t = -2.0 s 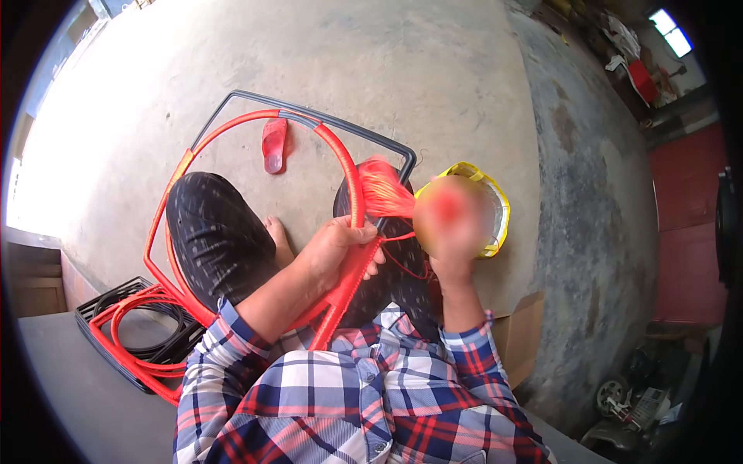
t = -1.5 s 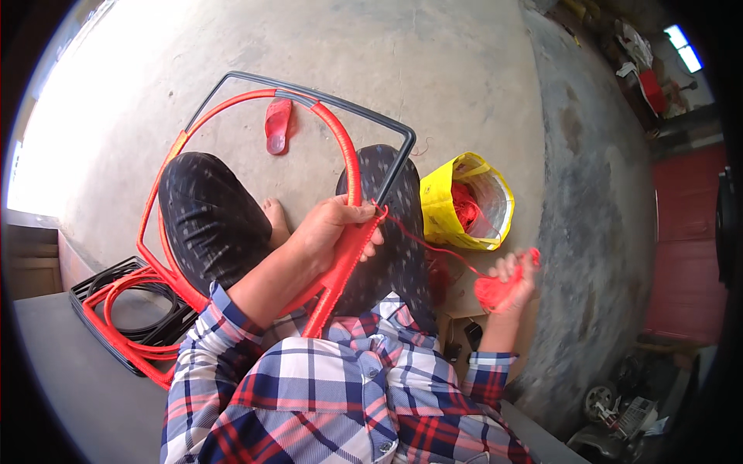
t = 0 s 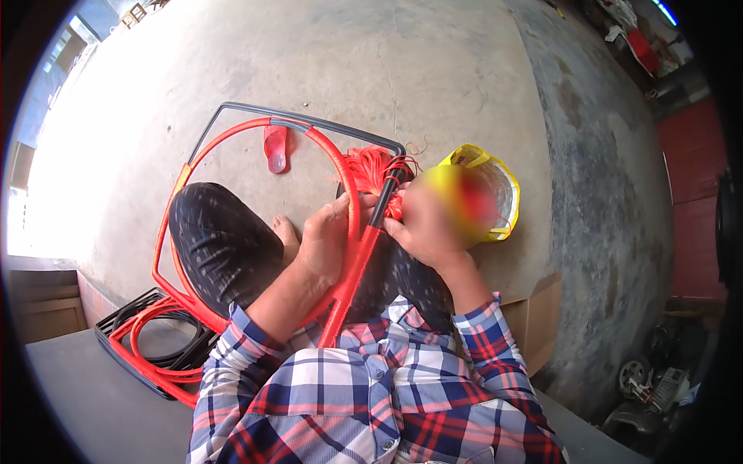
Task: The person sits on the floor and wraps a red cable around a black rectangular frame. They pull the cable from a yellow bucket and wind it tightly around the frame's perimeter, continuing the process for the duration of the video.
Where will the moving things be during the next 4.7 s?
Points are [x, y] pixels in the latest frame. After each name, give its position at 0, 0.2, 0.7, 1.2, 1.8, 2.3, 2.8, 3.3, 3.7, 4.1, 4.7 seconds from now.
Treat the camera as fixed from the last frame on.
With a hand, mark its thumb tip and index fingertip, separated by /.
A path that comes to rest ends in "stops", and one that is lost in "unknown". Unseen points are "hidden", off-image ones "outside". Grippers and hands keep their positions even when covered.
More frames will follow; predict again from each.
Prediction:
bundle of red cord: [375, 177] [396, 192] [500, 253] [440, 275] [415, 264] [416, 183] [536, 284] [419, 245] [464, 287] [439, 191] [397, 170]
left hand: [347, 196]/[377, 194] [365, 206]/[377, 205] [377, 219]/[381, 229] [369, 215]/[371, 223] [370, 219]/[373, 227] [380, 221]/[381, 227] [371, 216]/[372, 223] [367, 214]/[370, 221] [355, 212]/[360, 210] [355, 213]/[361, 196] [340, 195]/[377, 193]
right hand: [393, 217]/[404, 192] [415, 215]/[418, 198] [506, 225]/[506, 209] [446, 259]/[446, 249] [413, 260]/[400, 228] [409, 178]/[413, 159] [558, 263]/[550, 260] [415, 240]/[414, 240] [453, 283]/[460, 291] [435, 192]/[440, 168] [402, 217]/[412, 198]

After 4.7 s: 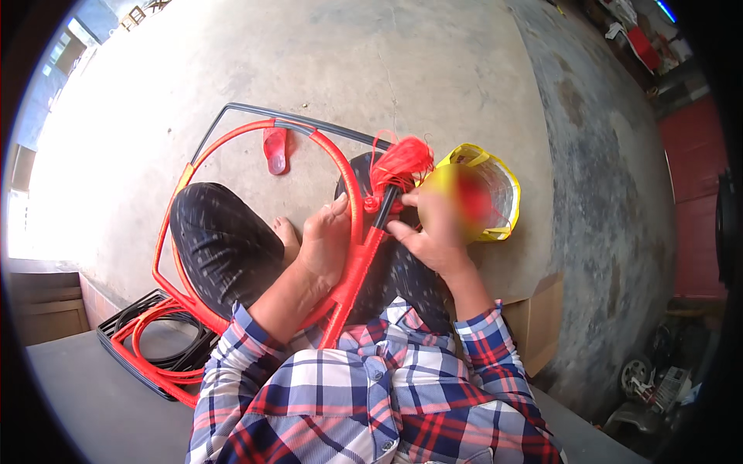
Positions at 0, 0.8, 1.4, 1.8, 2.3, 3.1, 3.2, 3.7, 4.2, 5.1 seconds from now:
bundle of red cord: [396, 172] [559, 284] [448, 293] [418, 275] [415, 197] [452, 253] [418, 244] [455, 231] [402, 175] [565, 279]
left hand: [338, 197]/[376, 195] [371, 214]/[376, 223] [369, 212]/[376, 222] [372, 219]/[378, 226] [378, 221]/[385, 227] [372, 216]/[377, 222] [370, 215]/[377, 220] [366, 213]/[373, 207] [349, 206]/[365, 182] [375, 216]/[380, 223]
right hand: [401, 219]/[411, 199] [587, 261]/[577, 250] [444, 278]/[448, 272] [422, 261]/[411, 236] [395, 184]/[400, 164] [452, 233]/[443, 221] [412, 239]/[409, 236] [448, 210]/[448, 193] [400, 183]/[414, 162] [585, 253]/[570, 234]

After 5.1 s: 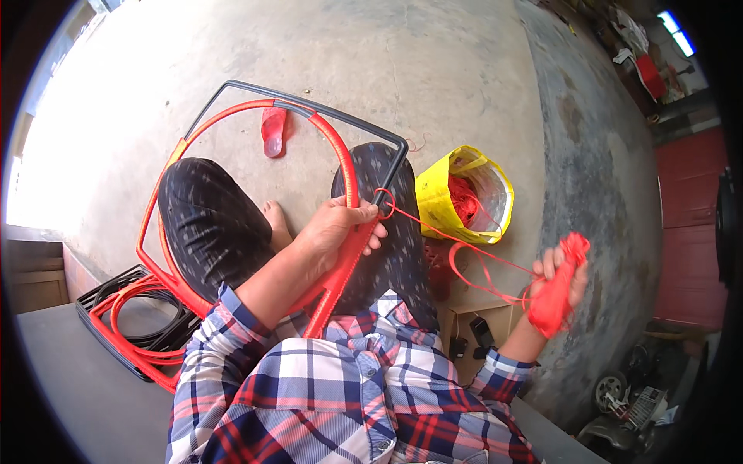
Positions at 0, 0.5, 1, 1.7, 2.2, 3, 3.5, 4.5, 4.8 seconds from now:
bundle of red cord: [557, 287] [437, 264] [413, 272] [435, 210] [482, 295] [394, 182] [381, 169] [552, 297] [412, 236]
left hand: [374, 206]/[378, 214] [373, 197]/[379, 214] [367, 205]/[375, 219] [370, 207]/[374, 215] [362, 194]/[370, 205] [351, 198]/[344, 162] [356, 182]/[378, 190] [370, 203]/[373, 211] [374, 203]/[381, 213]
right hand: [578, 263]/[565, 244] [419, 257]/[421, 250] [418, 257]/[408, 230] [450, 233]/[449, 206] [489, 281]/[485, 276] [389, 180]/[382, 170] [396, 205]/[410, 195] [575, 263]/[575, 238] [407, 227]/[411, 220]

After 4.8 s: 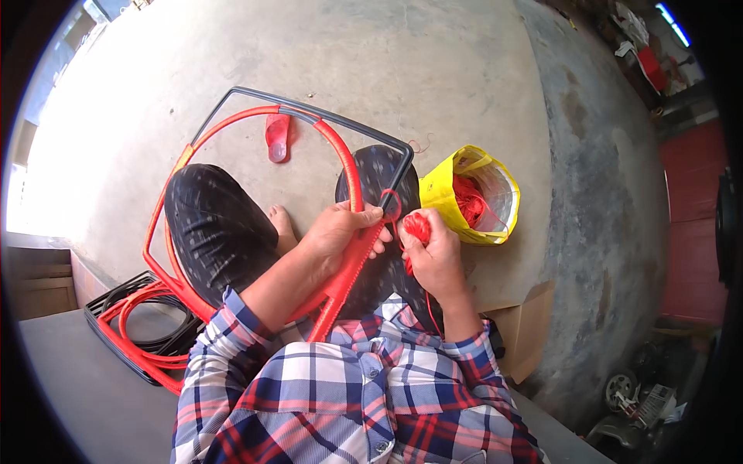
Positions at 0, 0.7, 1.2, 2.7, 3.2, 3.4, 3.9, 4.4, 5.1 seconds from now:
bundle of red cord: [417, 238] [541, 258] [393, 205] [442, 262] [389, 184] [388, 163] [381, 178] stops
left hand: [378, 205]/[385, 216] [365, 206]/[366, 214] [371, 211]/[374, 220] [368, 208]/[374, 209] [351, 201]/[356, 169] [345, 191]/[372, 183] [349, 183]/[374, 193] [352, 185]/[379, 193] [353, 189]/[381, 193]
right hand: [412, 229]/[415, 222] [562, 227]/[561, 227] [392, 198]/[407, 148] [429, 241]/[429, 242] [386, 179]/[391, 169] [420, 195]/[443, 194] [413, 207]/[411, 196] [411, 195]/[410, 195] [402, 213]/[410, 199]

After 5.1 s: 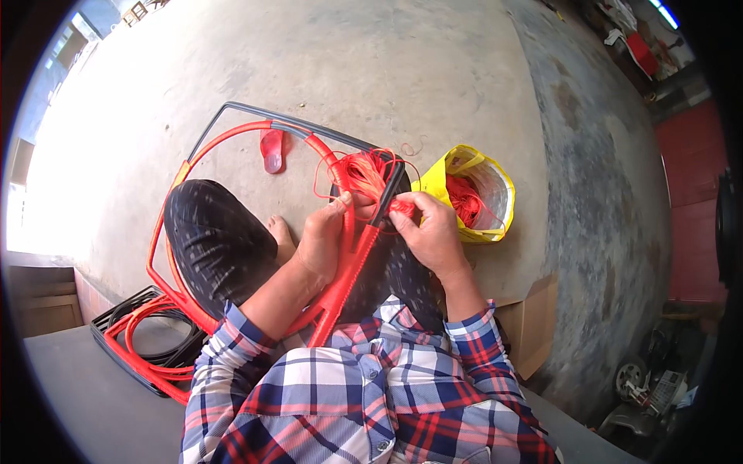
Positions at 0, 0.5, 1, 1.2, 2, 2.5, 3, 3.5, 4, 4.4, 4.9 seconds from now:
bundle of red cord: [373, 182] [527, 307] [425, 257] [444, 264] [392, 211] [441, 233] [479, 253] [442, 264] [383, 191] [369, 178] [458, 256]
left hand: [344, 196]/[373, 198] [369, 213]/[375, 222] [369, 211]/[378, 225] [367, 216]/[374, 224] [367, 218]/[372, 227] [366, 216]/[370, 223] [364, 213]/[367, 221] [360, 215]/[364, 216] [344, 210]/[340, 176] [343, 193]/[372, 191] [367, 216]/[372, 222]
right hand: [394, 216]/[402, 202] [571, 264]/[557, 266] [406, 251]/[411, 245] [443, 251]/[444, 244] [391, 210]/[410, 155] [459, 242]/[455, 221] [485, 238]/[482, 224] [427, 256]/[430, 266] [387, 189]/[380, 173] [405, 203]/[423, 201] [505, 253]/[492, 244]

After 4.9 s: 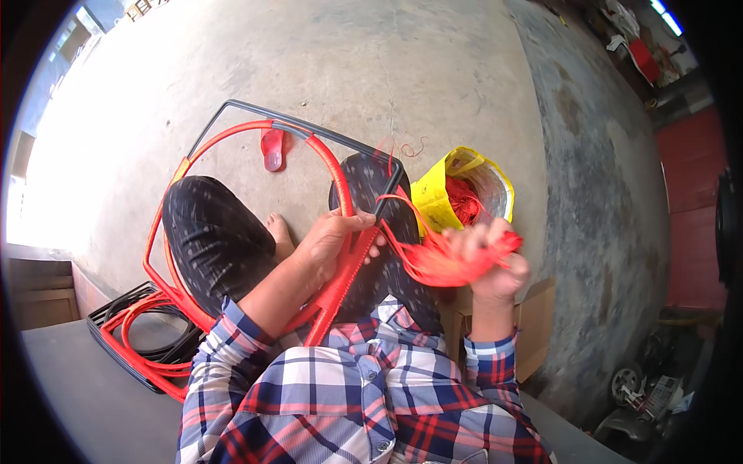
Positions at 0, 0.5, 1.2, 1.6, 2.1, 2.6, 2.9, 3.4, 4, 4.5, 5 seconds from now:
bundle of red cord: [459, 258] [443, 249] [473, 243] [386, 202] [461, 266] [418, 249] [434, 273] [408, 184] [373, 184] [550, 275] [422, 275]
left hand: [368, 216]/[373, 222] [373, 215]/[377, 224] [363, 215]/[364, 222] [373, 221]/[375, 230] [365, 216]/[366, 221] [365, 216]/[368, 221] [355, 209]/[361, 212] [342, 207]/[343, 182] [354, 198]/[376, 200] [370, 216]/[378, 225] [370, 211]/[377, 224]
right hand: [505, 255]/[492, 246] [435, 239]/[433, 229] [473, 244]/[465, 222] [385, 193]/[393, 153] [496, 261]/[481, 235] [414, 247]/[412, 232] [418, 272]/[424, 280] [409, 185]/[408, 167] [393, 216]/[403, 199] [567, 246]/[559, 238] [407, 262]/[408, 252]

